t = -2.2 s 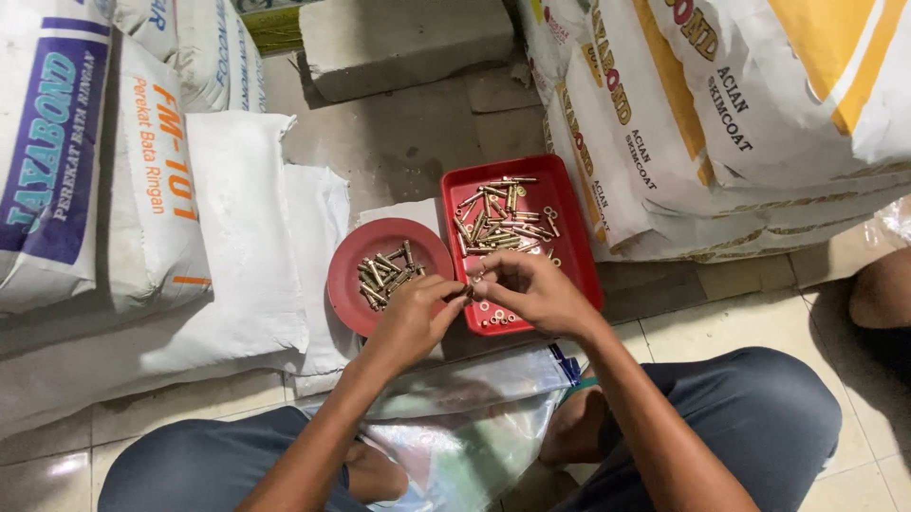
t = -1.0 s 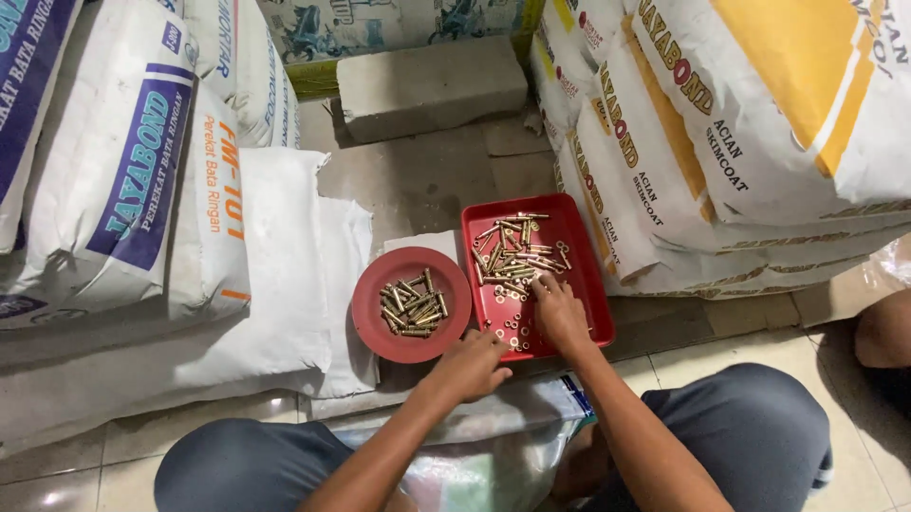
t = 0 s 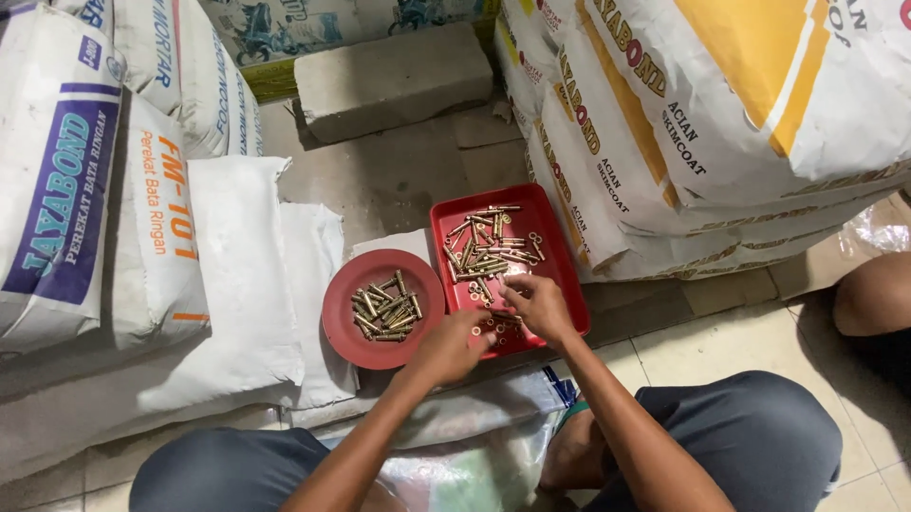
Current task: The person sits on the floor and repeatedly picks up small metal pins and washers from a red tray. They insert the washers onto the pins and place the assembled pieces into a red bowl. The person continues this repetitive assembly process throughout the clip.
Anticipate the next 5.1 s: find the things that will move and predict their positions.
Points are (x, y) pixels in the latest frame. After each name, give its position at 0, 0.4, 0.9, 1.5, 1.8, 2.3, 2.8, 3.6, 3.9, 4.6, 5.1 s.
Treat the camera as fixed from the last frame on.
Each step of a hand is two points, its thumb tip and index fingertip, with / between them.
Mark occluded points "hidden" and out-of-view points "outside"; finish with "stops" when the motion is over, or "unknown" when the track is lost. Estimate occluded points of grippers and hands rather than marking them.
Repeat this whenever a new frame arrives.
brass anchor pin: (503, 286) (465, 294) (453, 295) (449, 295) (450, 292) (467, 307) (464, 305) (457, 315) (452, 309) (456, 293) (453, 292)
small metal washer: hidden hidden hidden hidden hidden hidden hidden hidden (485, 304) (463, 283) (460, 283)
left hand: (489, 340)/(488, 318) (469, 287)/(472, 276) (460, 286)/(470, 293) (458, 308)/(461, 322) (456, 307)/(452, 311) (460, 322)/(464, 311) (458, 322)/(463, 311) (447, 329)/(450, 321) (448, 325)/(449, 315) (450, 306)/(456, 293) (451, 306)/(454, 294)
right hand: (503, 296)/(502, 284) (470, 311)/(467, 279) (466, 313)/(464, 280) (461, 323)/(448, 290) (474, 292)/(468, 279) (486, 334)/(492, 325) (486, 334)/(488, 330) (482, 326)/(483, 319) (473, 315)/(472, 306) (470, 284)/(467, 273) (466, 280)/(460, 270)

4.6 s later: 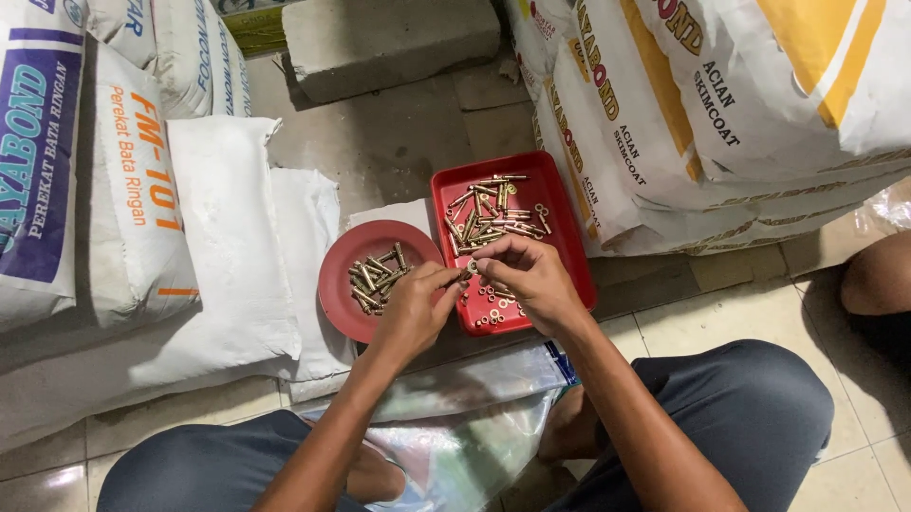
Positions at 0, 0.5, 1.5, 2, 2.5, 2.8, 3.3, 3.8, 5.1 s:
brass anchor pin: (464, 276) (462, 274) (456, 287) (460, 284) (469, 284) (467, 286) (472, 284) (475, 286) (479, 291)
small brass nut: hidden hidden hidden (480, 269) (479, 277) (476, 282) (482, 279) (482, 282) (489, 288)
left hand: (458, 290)/(465, 276) (459, 290)/(463, 277) (452, 300)/(454, 290) (453, 300)/(453, 289) (459, 300)/(464, 288) (458, 299)/(463, 286) (465, 301)/(468, 289) stops
right hand: (480, 267)/(477, 254) (476, 263)/(469, 251) (490, 294)/(495, 284) (483, 271)/(480, 252) (490, 286)/(488, 269) (483, 284)/(489, 272) (497, 284)/(489, 272) (495, 288)/(494, 281) (506, 279)/(503, 287)

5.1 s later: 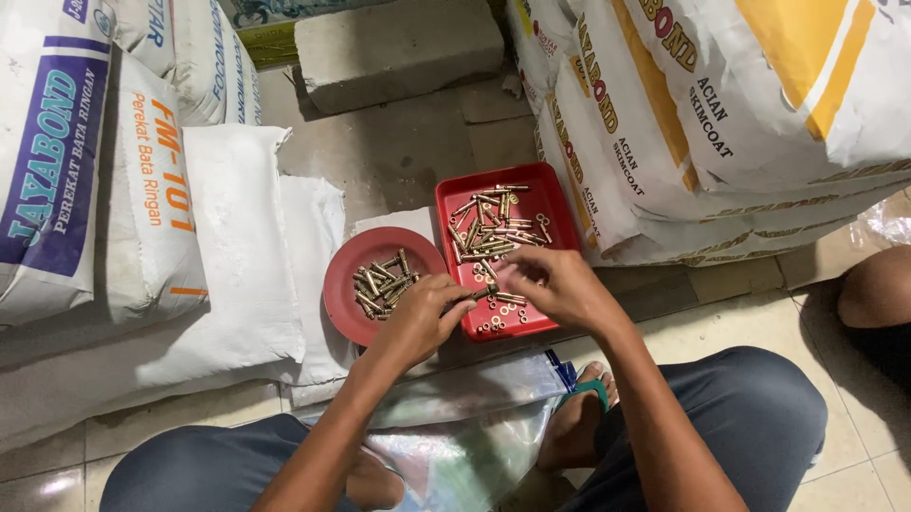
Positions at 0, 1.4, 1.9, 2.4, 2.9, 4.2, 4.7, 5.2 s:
brass anchor pin: (483, 293) (482, 291) (481, 284) (474, 282) (432, 327) hidden hidden hidden
brass anchor pin: hidden hidden hidden hidden hidden (504, 296) (497, 271) (518, 249)
left hand: (468, 306)/(472, 297) (466, 308)/(465, 300) (464, 290)/(475, 288) (456, 289)/(462, 283) (419, 329)/(421, 328) (489, 341)/(491, 328) (457, 302)/(458, 283) (442, 267)/(450, 248)
right hand: (509, 280)/(506, 289) (504, 282)/(503, 295) (495, 298)/(491, 272) (490, 293)/(485, 273) (449, 323)/(445, 321) (515, 301)/(516, 298) (503, 270)/(502, 264) (520, 263)/(507, 239)

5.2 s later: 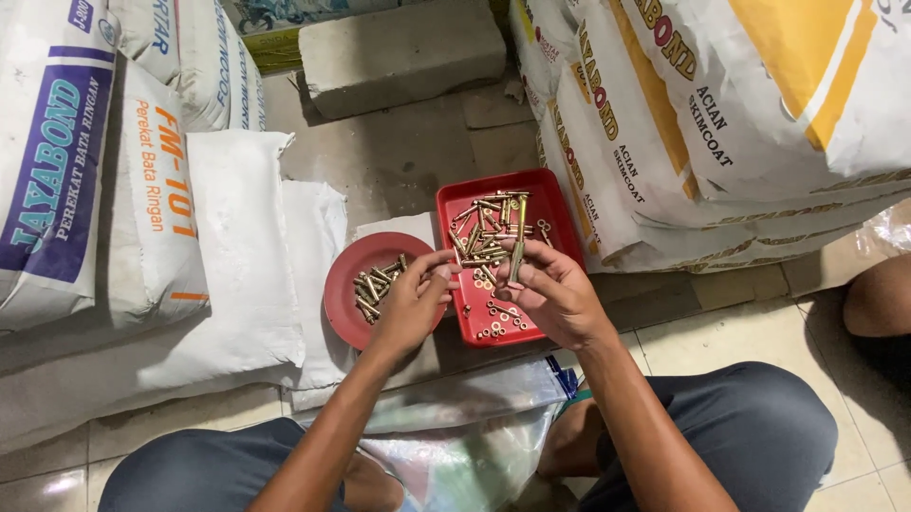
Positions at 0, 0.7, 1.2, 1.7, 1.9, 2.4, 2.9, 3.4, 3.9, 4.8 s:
brass anchor pin: (518, 253) (480, 263) (444, 311) (457, 302) (457, 301) (455, 299) (453, 296) (463, 289) (469, 298) (468, 299)
left hand: (443, 271)/(451, 252) (447, 280)/(459, 262) (373, 244)/(434, 224) (440, 271)/(466, 265) (449, 278)/(474, 269) (453, 273)/(477, 261) (435, 274)/(458, 256) (469, 304)/(474, 283) (472, 312)/(472, 305) (467, 316)/(471, 315)
right hand: (520, 268)/(507, 243) (497, 275)/(494, 259) (463, 315)/(452, 305) (467, 315)/(466, 300) (459, 312)/(455, 297) (460, 301)/(451, 294) (464, 302)/(456, 292) (478, 287)/(478, 283) (484, 285)/(480, 287) (510, 320)/(512, 313)

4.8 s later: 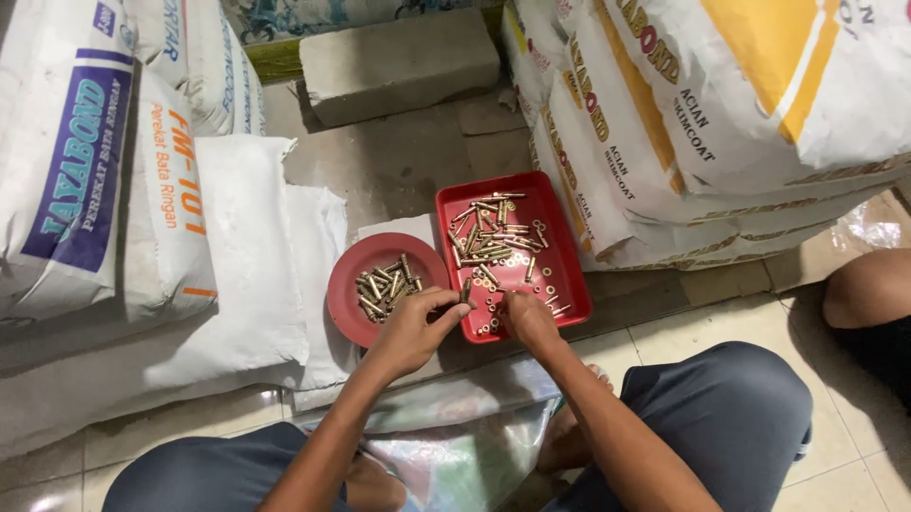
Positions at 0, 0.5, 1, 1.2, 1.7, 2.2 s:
small metal washer: hidden (491, 278) (485, 270) (481, 273) (482, 276) (470, 278)
left hand: (465, 307)/(468, 307) (473, 307)/(477, 299) (475, 301)/(478, 289) (474, 304)/(477, 290) (472, 305)/(476, 290) (459, 302)/(465, 287)
right hand: (505, 318)/(506, 311) (496, 286)/(494, 277) (493, 272)/(488, 259) (490, 274)/(486, 263) (487, 272)/(482, 263) (472, 286)/(467, 275)

